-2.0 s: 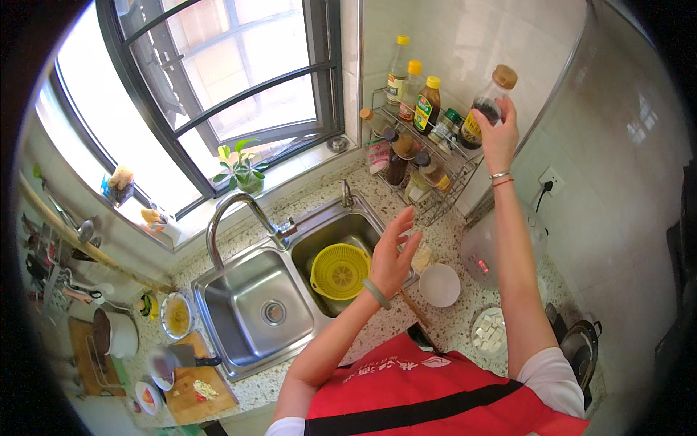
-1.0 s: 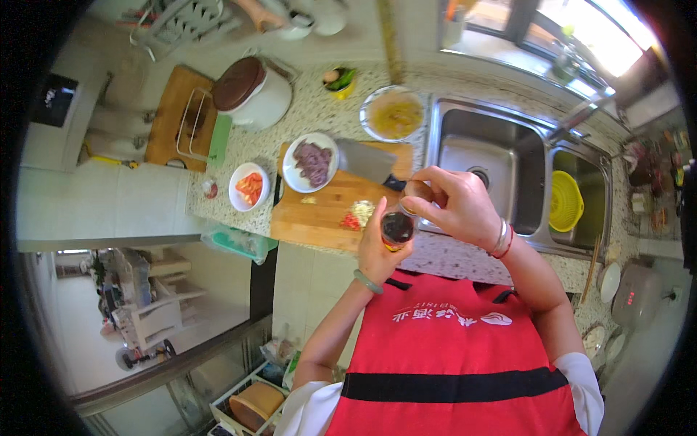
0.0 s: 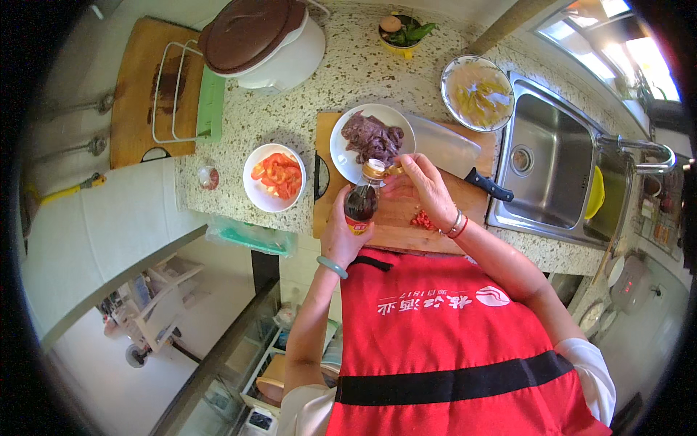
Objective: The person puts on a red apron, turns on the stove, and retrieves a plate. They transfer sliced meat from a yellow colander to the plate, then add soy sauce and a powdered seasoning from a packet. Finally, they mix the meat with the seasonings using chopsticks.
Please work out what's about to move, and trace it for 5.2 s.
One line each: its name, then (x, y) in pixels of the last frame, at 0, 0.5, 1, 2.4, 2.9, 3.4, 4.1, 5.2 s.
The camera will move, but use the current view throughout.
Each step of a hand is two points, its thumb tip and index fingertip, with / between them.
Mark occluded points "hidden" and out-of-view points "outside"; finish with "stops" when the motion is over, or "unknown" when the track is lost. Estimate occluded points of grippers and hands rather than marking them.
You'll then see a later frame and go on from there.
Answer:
soy sauce bottle with tan cap: (363, 201) (362, 192) (360, 191) (447, 246) (613, 276) hidden hidden (678, 274)
left hand: (372, 224)/(346, 187) (368, 223)/(344, 184) (368, 221)/(342, 183) (433, 250)/(418, 208) (582, 273)/(602, 240) unknown
right hand: (409, 158)/(396, 163) (406, 153)/(396, 161) (403, 150)/(393, 160) (479, 220)/(468, 199) (635, 278)/(622, 265) unknown

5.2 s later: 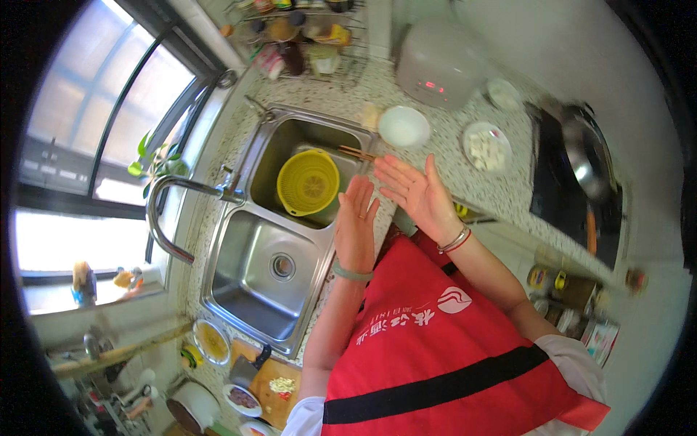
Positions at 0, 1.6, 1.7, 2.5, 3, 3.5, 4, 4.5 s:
pink sweet potato starch packet: hidden (617, 347) (617, 347) (601, 334) (595, 335) (617, 350) (586, 369) (488, 426)
small white screw cap: hidden hidden hidden hidden hidden hidden (589, 355) (479, 414)
left hand: (339, 195)/(358, 178) (603, 343)/(601, 344) (605, 342)/(602, 342) (600, 335)/(598, 334) (598, 335)/(597, 335) (602, 342)/(603, 337) (577, 357)/(578, 349) (477, 398)/(466, 396)
right hand: (434, 154)/(386, 156) (599, 360)/(598, 354) (600, 359)/(599, 354) (601, 331)/(603, 331) (597, 329)/(601, 330) (617, 346)/(620, 347) (584, 360)/(588, 354) (483, 413)/(477, 414)

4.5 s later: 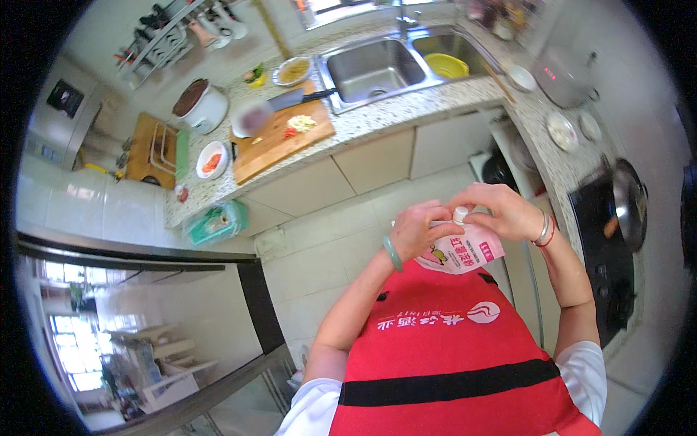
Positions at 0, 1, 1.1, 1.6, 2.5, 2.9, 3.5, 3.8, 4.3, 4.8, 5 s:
pink sweet potato starch packet: (457, 246) (276, 98) (264, 97) (262, 111) (256, 100) stops
small white screw cap: (461, 214) (274, 100) (266, 97) hidden hidden hidden hidden hidden hidden hidden hidden
left hand: (458, 231)/(448, 220) (291, 114)/(288, 117) (280, 110)/(279, 113) (265, 116)/(270, 119) (260, 115)/(272, 109) (261, 114)/(270, 108) (261, 112)/(270, 107) (257, 122)/(265, 111) (266, 115)/(272, 110) stops
right hand: (465, 219)/(460, 209) (279, 96)/(274, 97) (269, 94)/(264, 95) (261, 63)/(260, 70) (265, 101)/(276, 100) (260, 98)/(271, 98) (259, 97)/(269, 97) stops

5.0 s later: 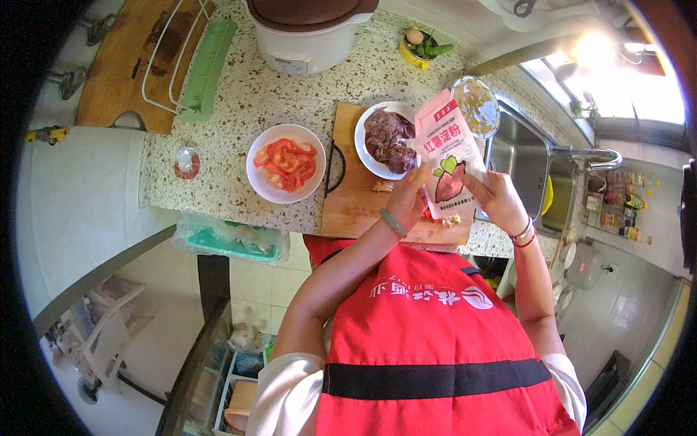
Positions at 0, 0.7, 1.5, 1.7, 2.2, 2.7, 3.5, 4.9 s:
pink sweet potato starch packet: (449, 154) (449, 149) (449, 146) (454, 153) (450, 147) (453, 165) (457, 167) (541, 250)
left hand: (422, 168)/(431, 162) (423, 157)/(434, 153) (422, 156)/(433, 150) (425, 159)/(436, 155) (421, 152)/(433, 147) (421, 163)/(432, 161) (422, 158)/(432, 160) (487, 224)/(494, 209)
right hand: (464, 179)/(475, 192) (466, 177)/(469, 180) (463, 175)/(470, 181) (468, 183)/(470, 185) (464, 175)/(466, 180) (468, 188)/(469, 194) (466, 198)/(467, 209) (511, 266)/(518, 257)

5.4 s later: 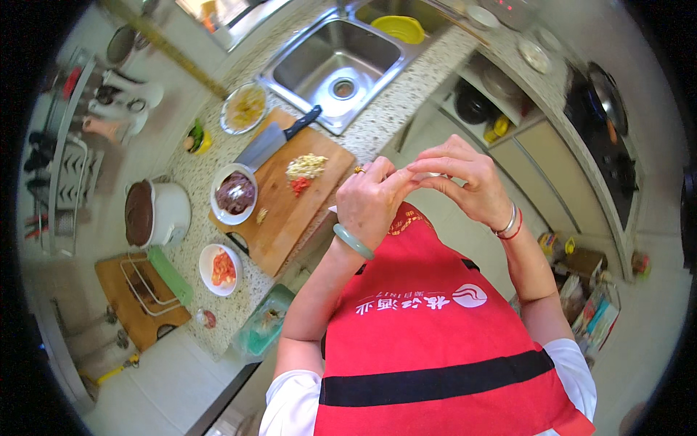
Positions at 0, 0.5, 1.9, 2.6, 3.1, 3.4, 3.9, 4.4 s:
pink sweet potato starch packet: (340, 208) (570, 245) (625, 296) (610, 327) (607, 325) (618, 322) hidden hidden
small white screw cap: (459, 187) (560, 236) (616, 299) hidden hidden hidden hidden hidden
left hand: (413, 186)/(411, 173) (540, 235)/(544, 226) (610, 293)/(611, 291) (609, 313)/(607, 311) (610, 303)/(609, 302) (620, 275)/(618, 274) (608, 207)/(604, 197) (565, 151)/(556, 129)
right hand: (426, 186)/(419, 164) (552, 244)/(568, 224) (615, 297)/(616, 302) (603, 331)/(601, 331) (608, 328)/(609, 329) (616, 282)/(612, 277) (608, 199)/(598, 187) (567, 128)/(549, 134)

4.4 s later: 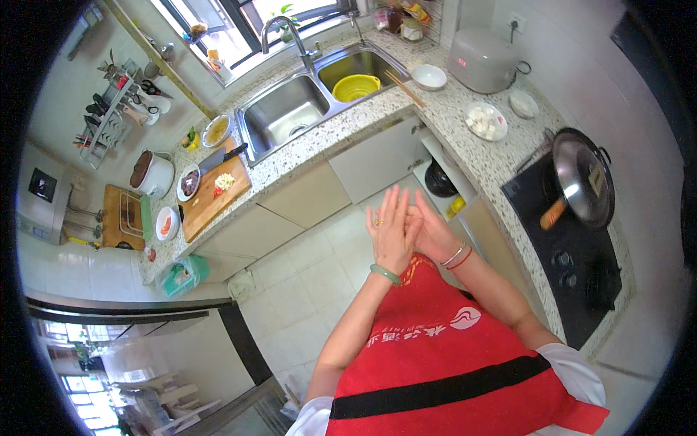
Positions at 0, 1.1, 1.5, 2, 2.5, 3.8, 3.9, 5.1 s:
pair of wooden chopsticks: (405, 89) (370, 78) (247, 130) (184, 154) (184, 160) (234, 119) (241, 116) (447, 92)
white bowl of sliced meat: (188, 182) (188, 182) (188, 182) (188, 182) (198, 186) (238, 143) (243, 140) (420, 106)
left hand: (419, 221)/(404, 192) (346, 129)/(349, 128) (249, 141)/(262, 142) (191, 185)/(201, 184) (192, 204)/(188, 206) (222, 157)/(222, 150) (226, 154)/(227, 147) (394, 100)/(401, 96)
right hand: (421, 191)/(391, 196) (385, 101)/(385, 99) (281, 135)/(273, 133) (196, 160)/(198, 161) (196, 157)/(198, 161) (260, 107)/(259, 114) (268, 105)/(267, 112) (480, 115)/(468, 118)

